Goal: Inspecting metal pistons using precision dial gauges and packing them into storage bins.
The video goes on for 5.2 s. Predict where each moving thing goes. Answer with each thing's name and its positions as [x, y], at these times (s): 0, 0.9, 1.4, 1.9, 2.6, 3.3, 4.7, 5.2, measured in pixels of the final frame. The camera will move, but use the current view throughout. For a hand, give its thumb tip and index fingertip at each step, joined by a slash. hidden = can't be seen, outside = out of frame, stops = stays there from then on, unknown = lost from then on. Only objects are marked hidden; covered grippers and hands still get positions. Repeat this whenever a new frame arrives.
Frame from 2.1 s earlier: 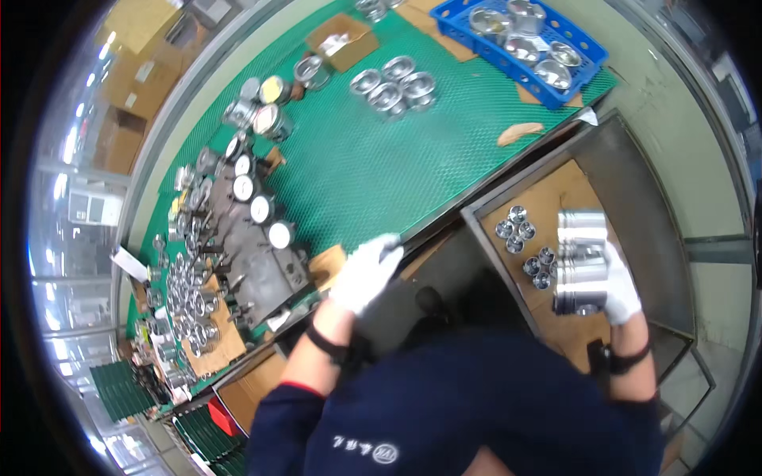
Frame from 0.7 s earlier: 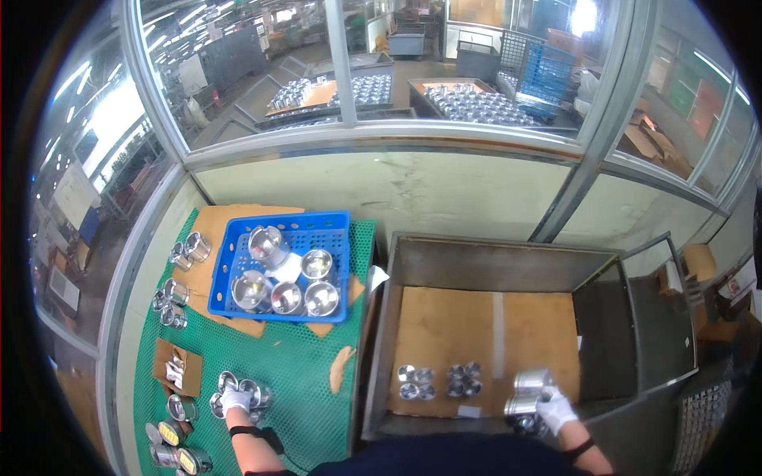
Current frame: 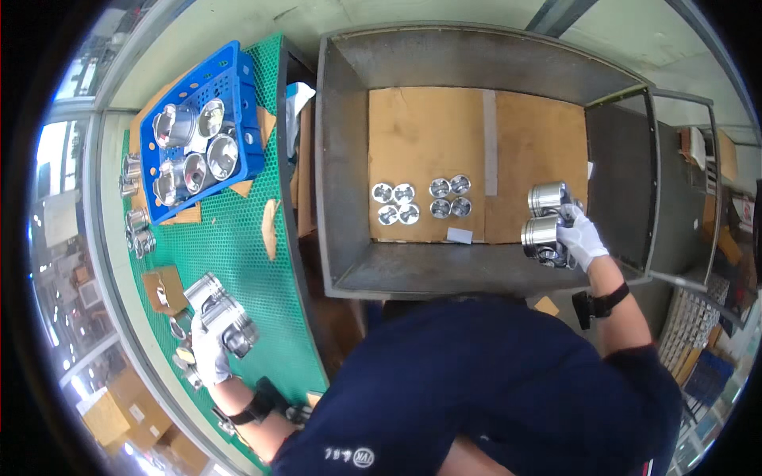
bunch of four pistons: [549, 224] [483, 148] [462, 145] stops
pair of silver pistons: [208, 300] [379, 142] [393, 142] [394, 141] [371, 109] stops
pair of silver pistons: [232, 327] [404, 149] [415, 146] [416, 143] [416, 143] [414, 144] [374, 145] [374, 145]
pair of silver pistons: [385, 203] [385, 203] [385, 203] [385, 203] [385, 203] hidden [382, 211] [372, 188]
left hand: [221, 315]/[212, 299] [401, 156]/[398, 148] [413, 153]/[409, 144] [395, 152]/[398, 140] [368, 111]/[369, 104] [418, 146]/[419, 142] [382, 219]/[383, 207] [374, 194]/[375, 187]
right hand: [554, 227]/[554, 211] [483, 156]/[482, 146] [456, 156]/[459, 145] [463, 156]/[464, 135] [469, 160]/[475, 134] [468, 158]/[476, 132] [470, 152]/[479, 125] [469, 153]/[479, 126]

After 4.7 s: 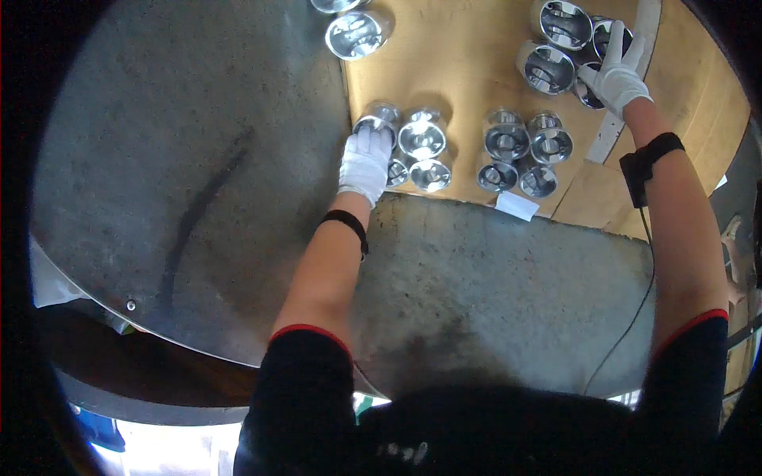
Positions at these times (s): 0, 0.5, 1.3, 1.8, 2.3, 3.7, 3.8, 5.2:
pair of silver pistons: [382, 143] [358, 105] stops
pair of silver pistons: [425, 151] [425, 151] [421, 148] [368, 179] [365, 178] [374, 187] stops
left hand: [382, 157]/[384, 131] [362, 117]/[364, 101] [429, 165]/[432, 144] [377, 190]/[375, 181] [375, 214]/[369, 186] outside outside [411, 15]/[406, 7]
right hand: [582, 62]/[615, 20] [582, 66]/[615, 22] [583, 72]/[619, 27] [585, 73]/[622, 28] [588, 70]/[610, 28] [610, 344]/[624, 322] [614, 338]/[626, 319] [601, 378]/[615, 346]

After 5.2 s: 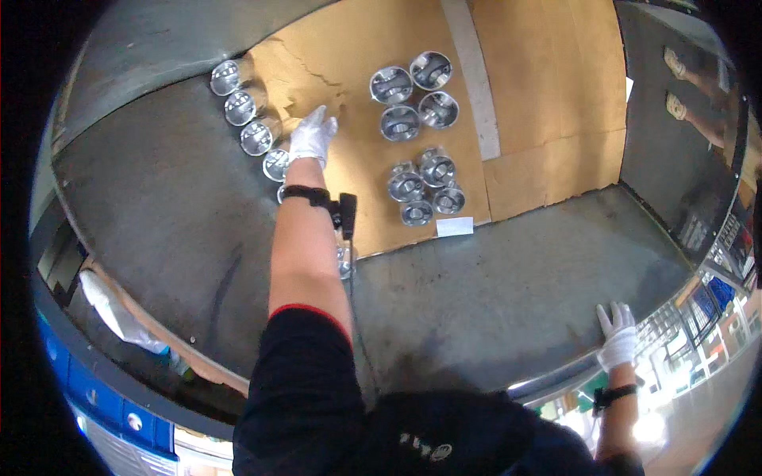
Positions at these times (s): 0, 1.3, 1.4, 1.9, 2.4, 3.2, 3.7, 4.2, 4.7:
torn cardboard scrap: [312, 95] [412, 385] [442, 382] hidden hidden hidden hidden hidden hidden
silver metal piston: hidden hidden hidden hidden hidden [394, 468] [394, 468] [389, 462] outside
left hand: [319, 121]/[315, 114] [400, 397]/[389, 384] [400, 408]/[387, 395] outside [159, 467]/[136, 454] [445, 466]/[434, 461] [400, 463]/[397, 463] [379, 461]/[382, 456] outside
right hand: [601, 338]/[598, 305] [583, 314]/[581, 303] [580, 313]/[578, 305] [570, 290]/[569, 282] [588, 333]/[590, 313] [418, 441]/[402, 433] [399, 451]/[387, 444] outside/[373, 474] outside

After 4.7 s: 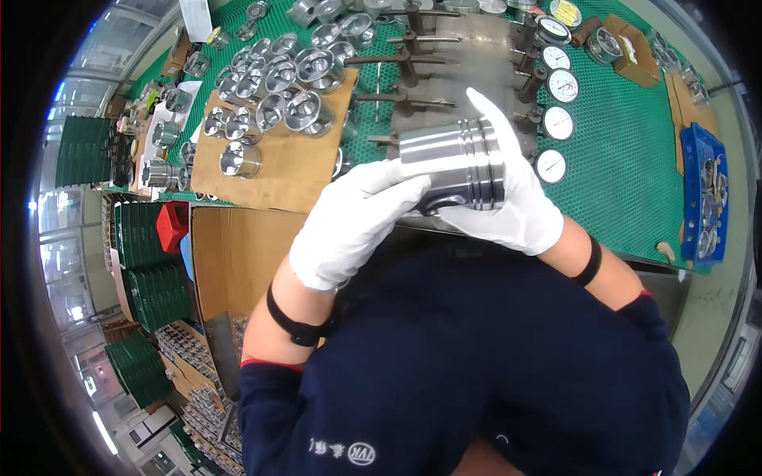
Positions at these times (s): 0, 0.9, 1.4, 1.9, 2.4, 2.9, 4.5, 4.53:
silver metal piston: [452, 167] [486, 150] [489, 143] [486, 141] [624, 123] [582, 74] stops
silver metal piston: [307, 113] [307, 113] [307, 113] [307, 113] [309, 116] [291, 161] [487, 147] [487, 147]
left hand: [417, 189]/[430, 180] [483, 182]/[489, 119] [491, 173]/[499, 112] [487, 170]/[494, 120] [324, 116]/[308, 100] [298, 150]/[285, 149] [487, 176]/[494, 113] [486, 176]/[495, 113]
right hand: [441, 227]/[458, 104] [484, 212]/[500, 174] [487, 209]/[505, 172] [489, 210]/[503, 169] [626, 126]/[622, 115] [576, 87]/[585, 81] [488, 206]/[504, 168] [488, 206]/[504, 168]

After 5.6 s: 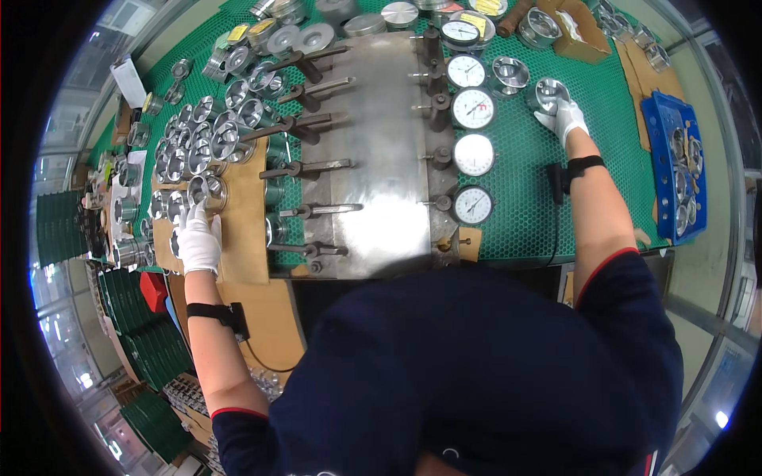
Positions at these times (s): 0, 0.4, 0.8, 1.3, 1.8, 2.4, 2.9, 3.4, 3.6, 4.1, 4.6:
silver metal piston: [549, 96] [540, 82] stops
silver metal piston: [207, 192] [208, 228] [326, 269] [382, 225] [392, 203] [392, 199] [591, 125] [570, 92] stops
silver metal piston: [180, 243] [180, 243] [180, 243] [180, 243] [180, 243] [180, 243] [181, 246] [181, 247] [204, 256] [360, 260] [385, 213]
left hand: [214, 220]/[200, 203] [201, 212]/[200, 217] [286, 265]/[299, 245] [389, 244]/[379, 187] [397, 225]/[388, 167] [399, 222]/[388, 167] [209, 197]/[184, 183] [196, 238]/[181, 237] [194, 237]/[196, 239] [337, 261]/[340, 252] [402, 236]/[387, 167]
right hand: [551, 91]/[547, 93] [561, 114]/[565, 96] [371, 287]/[353, 199] [410, 257]/[417, 194] [409, 261]/[428, 206] [409, 260]/[428, 206] [590, 133]/[586, 121] [568, 117]/[577, 106] [586, 124]/[589, 110] [386, 271]/[367, 193] [413, 263]/[429, 216]

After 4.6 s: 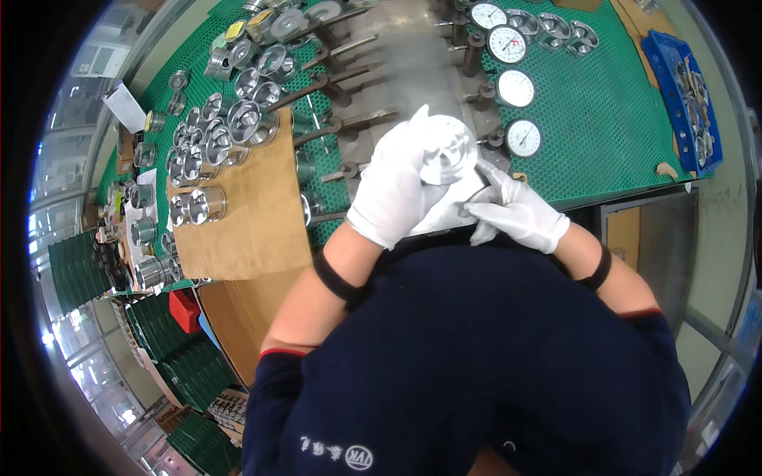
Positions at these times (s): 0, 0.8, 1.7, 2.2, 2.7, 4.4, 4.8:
silver metal piston: [445, 150] [444, 141] [603, 52] [607, 45] stops
silver metal piston: [207, 205] [207, 205] [207, 205] [209, 201] [326, 203] [460, 167] [625, 94]
left hand: [456, 182]/[435, 109] [464, 167]/[450, 120] [248, 218]/[228, 209] [219, 192]/[200, 194] [283, 211]/[291, 196] [459, 173]/[448, 122] outside
right hand: [473, 208]/[475, 163] [471, 210]/[471, 163] [598, 58]/[600, 55] [631, 116]/[628, 105] [417, 233]/[396, 146] [474, 205]/[475, 135] [625, 104]/[622, 93]

